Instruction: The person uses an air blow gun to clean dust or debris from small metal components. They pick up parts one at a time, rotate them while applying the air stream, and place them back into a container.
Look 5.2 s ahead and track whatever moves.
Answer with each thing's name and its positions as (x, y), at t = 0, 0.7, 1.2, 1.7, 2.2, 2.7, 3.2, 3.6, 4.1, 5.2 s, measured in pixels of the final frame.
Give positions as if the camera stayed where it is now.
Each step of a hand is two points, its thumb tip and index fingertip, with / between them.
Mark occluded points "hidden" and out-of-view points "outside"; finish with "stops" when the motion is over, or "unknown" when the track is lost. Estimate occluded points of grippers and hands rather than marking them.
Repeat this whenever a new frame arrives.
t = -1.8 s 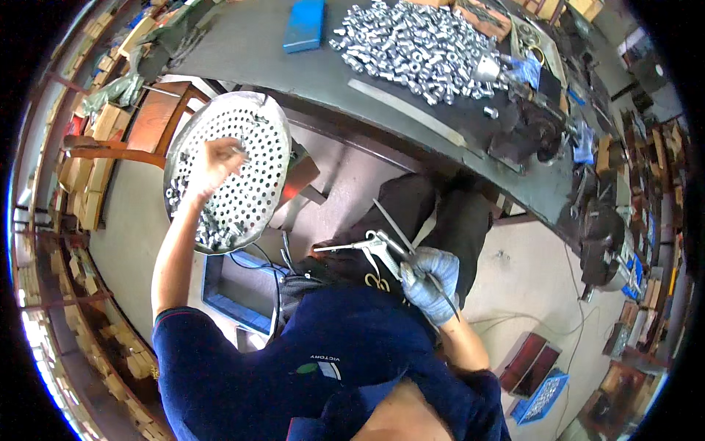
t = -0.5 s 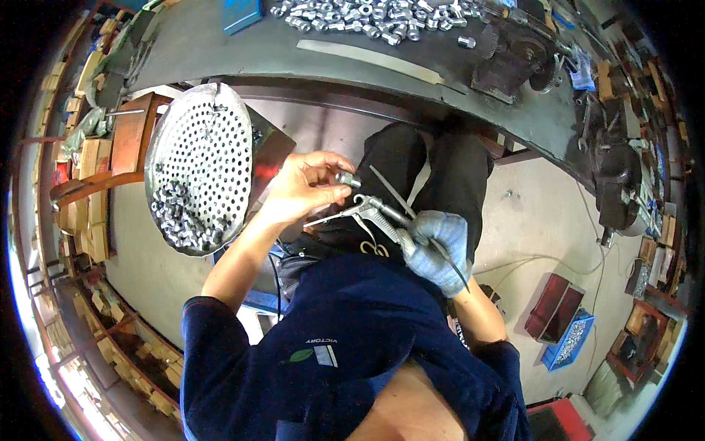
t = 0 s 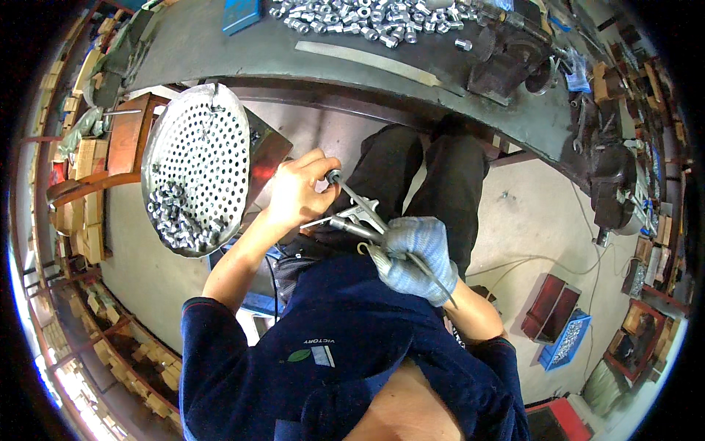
long thin metal file: (394, 238) (403, 226) (401, 221) (400, 223) (396, 223) (410, 220) (408, 214) (414, 232) (388, 232) (411, 217)
cylindrical steel plug gauge: (359, 232) (377, 218) (381, 218) (384, 222) (373, 218) (384, 211) (381, 203) (383, 227) (348, 210) (396, 210)
small silver metal fitting: (334, 176) outside hidden hidden hidden hidden hidden hidden hidden hidden
small silver metal fitting: hidden hidden hidden (186, 184) (202, 154) (338, 181) (357, 185) (332, 168) (350, 179) hidden
left hand: (335, 186)/(338, 168) outside (178, 128)/(176, 116) (186, 190)/(181, 186) (202, 163)/(202, 147) (333, 164)/(348, 178) (361, 187)/(364, 174) (336, 176)/(339, 160) (351, 187)/(353, 170) (159, 183)/(153, 173)
right hand: (368, 252)/(389, 259) (375, 242)/(398, 249) (383, 242)/(398, 246) (382, 240)/(398, 247) (377, 241)/(397, 246) (380, 232)/(403, 241) (375, 224)/(402, 234) (387, 253)/(415, 260) (351, 231)/(377, 238) (398, 231)/(409, 238)

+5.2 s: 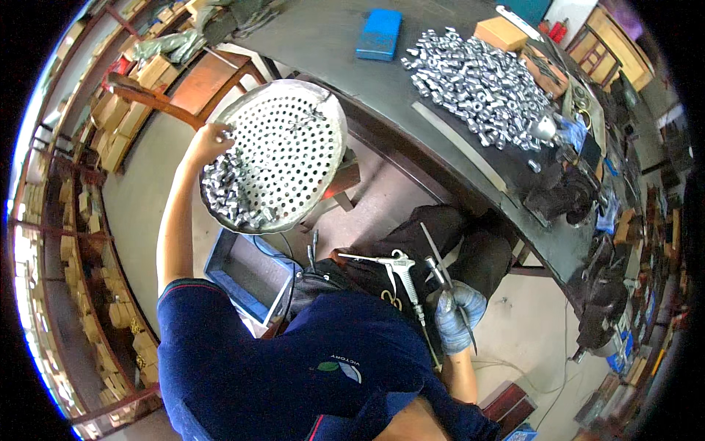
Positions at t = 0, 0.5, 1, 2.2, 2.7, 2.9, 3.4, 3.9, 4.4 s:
cylindrical steel plug gauge: (439, 276) (447, 277) (436, 272) (438, 267) (424, 279) (414, 257) (443, 274) (437, 279) (436, 277)
small silver metal fitting: hidden (239, 161) (340, 158) (409, 214) (403, 216) (413, 225) (452, 120) hidden hidden
left hand: (231, 143)/(228, 130) (242, 162)/(231, 158) (340, 167)/(341, 153) (408, 228)/(414, 213) (398, 222)/(411, 212) (409, 232)/(418, 221) (455, 133)/(455, 119) (367, 92)/(363, 84) (226, 163)/(228, 149)
right hand: (435, 292)/(440, 302) (445, 291)/(445, 301) (432, 289)/(441, 299) (431, 283)/(444, 299) (420, 300)/(432, 309) (409, 274)/(423, 288) (437, 294)/(445, 302) (435, 299)/(441, 303) (435, 291)/(437, 298)

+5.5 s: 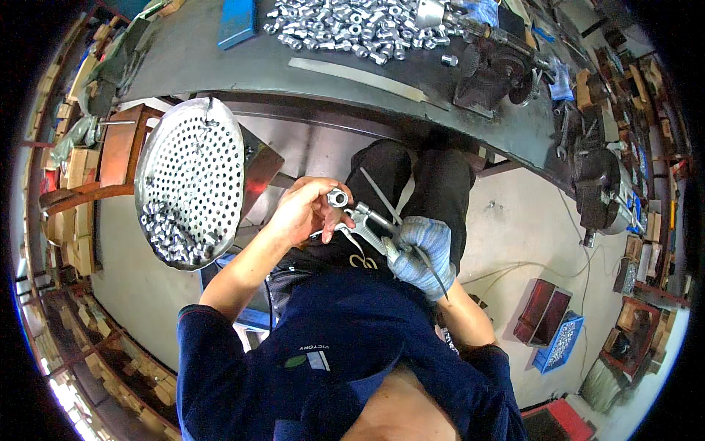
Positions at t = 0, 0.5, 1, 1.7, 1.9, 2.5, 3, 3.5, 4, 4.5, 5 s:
long thin metal file: (407, 229) (403, 225) (401, 248) (418, 214) (417, 221) (406, 225) (402, 227) (400, 232) (401, 228) (402, 229) (396, 251)
cylindrical steel plug gauge: (380, 220) (375, 213) (369, 246) (397, 205) (395, 213) (390, 219) (384, 221) (375, 226) (373, 221) (369, 219) (363, 248)
small silver metal fitting: (338, 198) (353, 196) (324, 178) (335, 113) (339, 13) hidden hidden hidden hidden hidden hidden
small silver metal fitting: hidden hidden hidden hidden hidden hidden (174, 208) (284, 189) (336, 202) (340, 201) (325, 186)
left hand: (326, 178)/(347, 201) (357, 210)/(364, 188) (322, 185)/(330, 168) (336, 121)/(339, 105) (347, 26)/(341, 10) (165, 171)/(165, 152) (173, 216)/(175, 206) (289, 195)/(295, 176) (324, 187)/(344, 203) (339, 212)/(345, 196) (325, 194)/(328, 178)
right hand: (376, 246)/(403, 253) (372, 235)/(393, 240) (382, 267)/(403, 274) (397, 223)/(411, 237) (398, 230)/(409, 242) (393, 238)/(399, 245) (390, 238)/(394, 247) (379, 249)/(398, 254) (368, 246)/(394, 249) (375, 232)/(388, 242) (374, 275)/(398, 277)

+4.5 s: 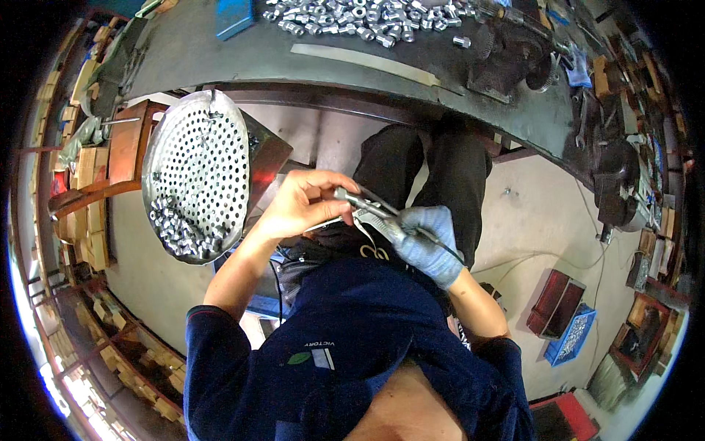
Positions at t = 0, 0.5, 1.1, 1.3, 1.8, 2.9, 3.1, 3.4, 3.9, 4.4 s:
long thin metal file: (412, 222) (405, 247) (398, 222) (436, 220) (436, 222) (413, 223) (397, 226) (410, 229) (402, 224) (406, 217)
cylindrical steel plug gauge: (377, 212) (370, 244) (366, 211) (409, 210) (415, 213) (393, 217) (368, 222) (377, 218) (373, 216) (382, 214)
small silver metal fitting: (345, 195) (330, 177) (352, 165) (359, 97) hidden (425, 52) stops
small silver metal fitting: hidden hidden hidden hidden hidden (173, 174) (256, 171) (334, 199) (336, 201) (352, 195)
left hand: (346, 205)/(352, 187) (332, 184)/(335, 168) (350, 173)/(355, 154) (365, 107)/(360, 96) (402, 45)/(406, 29) (183, 180)/(179, 166) (252, 186)/(257, 167) (330, 215)/(339, 192) (336, 218)/(348, 199) (354, 205)/(361, 193)
right hand: (384, 226)/(397, 235) (382, 273)/(406, 275) (369, 231)/(388, 239) (408, 234)/(420, 241) (416, 237)/(429, 243) (397, 235)/(406, 240) (379, 248)/(404, 251) (373, 243)/(405, 250) (367, 243)/(395, 246) (378, 237)/(400, 241)

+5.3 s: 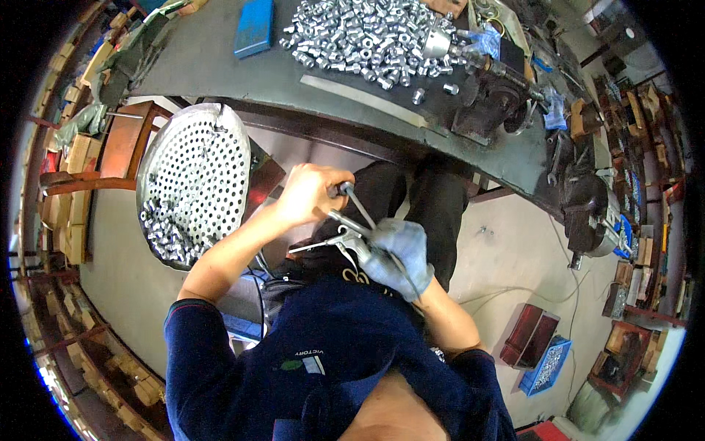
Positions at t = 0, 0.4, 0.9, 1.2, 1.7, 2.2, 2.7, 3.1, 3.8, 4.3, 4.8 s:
long thin metal file: (384, 240) (414, 245) (421, 244) (400, 239) (395, 242) (396, 242) (397, 241) (404, 262) (398, 241) (426, 246) (421, 248)
cylindrical steel plug gauge: (352, 225) (389, 236) (408, 238) (386, 235) (380, 236) (368, 232) (372, 230) (374, 258) (371, 232) (403, 236) (406, 240)
small silver metal fitting: (345, 187) (384, 104) hidden hidden hidden hidden hidden hidden hidden hidden hidden
small silver metal fitting: hidden hidden hidden hidden (168, 187) (336, 213) (348, 213) (327, 192) (347, 178) (356, 73) hidden
left hand: (339, 192)/(346, 179) (382, 109)/(386, 98) (347, 99)/(353, 77) (163, 184)/(162, 171) (176, 193)/(173, 185) (331, 195)/(340, 212) (354, 221)/(359, 212) (326, 199)/(334, 185) (344, 186)/(350, 170) (345, 83)/(353, 73) (242, 112)/(245, 98)
right hand: (356, 245)/(371, 252) (391, 257)/(405, 268) (410, 256)/(413, 264) (392, 249)/(398, 259) (382, 253)/(393, 262) (367, 256)/(388, 262) (367, 247)/(385, 255) (386, 278)/(408, 286) (372, 250)/(390, 259) (405, 256)/(417, 264) (407, 256)/(412, 263)

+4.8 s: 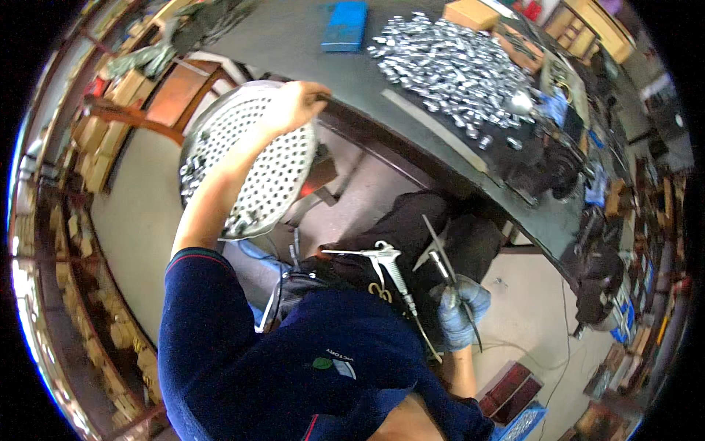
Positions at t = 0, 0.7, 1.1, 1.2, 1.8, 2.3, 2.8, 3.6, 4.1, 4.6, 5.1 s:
long thin metal file: (454, 281) (430, 264) (428, 271) (426, 271) (438, 275) (443, 273) (433, 297) (440, 280) (446, 285) (436, 276) (432, 277)
cylindrical steel plug gauge: (443, 270) (416, 256) (408, 255) (403, 250) (419, 258) (425, 256) (405, 284) (420, 268) (427, 268) (422, 267) (417, 269)
small silver metal fitting: hidden hidden hidden (256, 125) (400, 239) (406, 230) (384, 216) (434, 119) (477, 109) hidden hidden
left hand: (314, 104)/(320, 91) (199, 139)/(194, 130) (219, 123)/(224, 119) (249, 119)/(256, 114) (409, 227)/(402, 240) (408, 240)/(413, 232) (377, 219)/(391, 210) (433, 128)/(436, 115) (472, 117)/(476, 106) (220, 166)/(226, 154) (203, 184)/(202, 175)
right hand: (441, 285)/(441, 293) (415, 274)/(421, 283) (400, 274)/(411, 283) (399, 273)/(409, 279) (409, 279)/(426, 290) (418, 272)/(430, 285) (408, 317)/(423, 314) (415, 288)/(428, 298) (424, 287)/(434, 300) (422, 284)/(425, 293) (415, 286)/(420, 292)

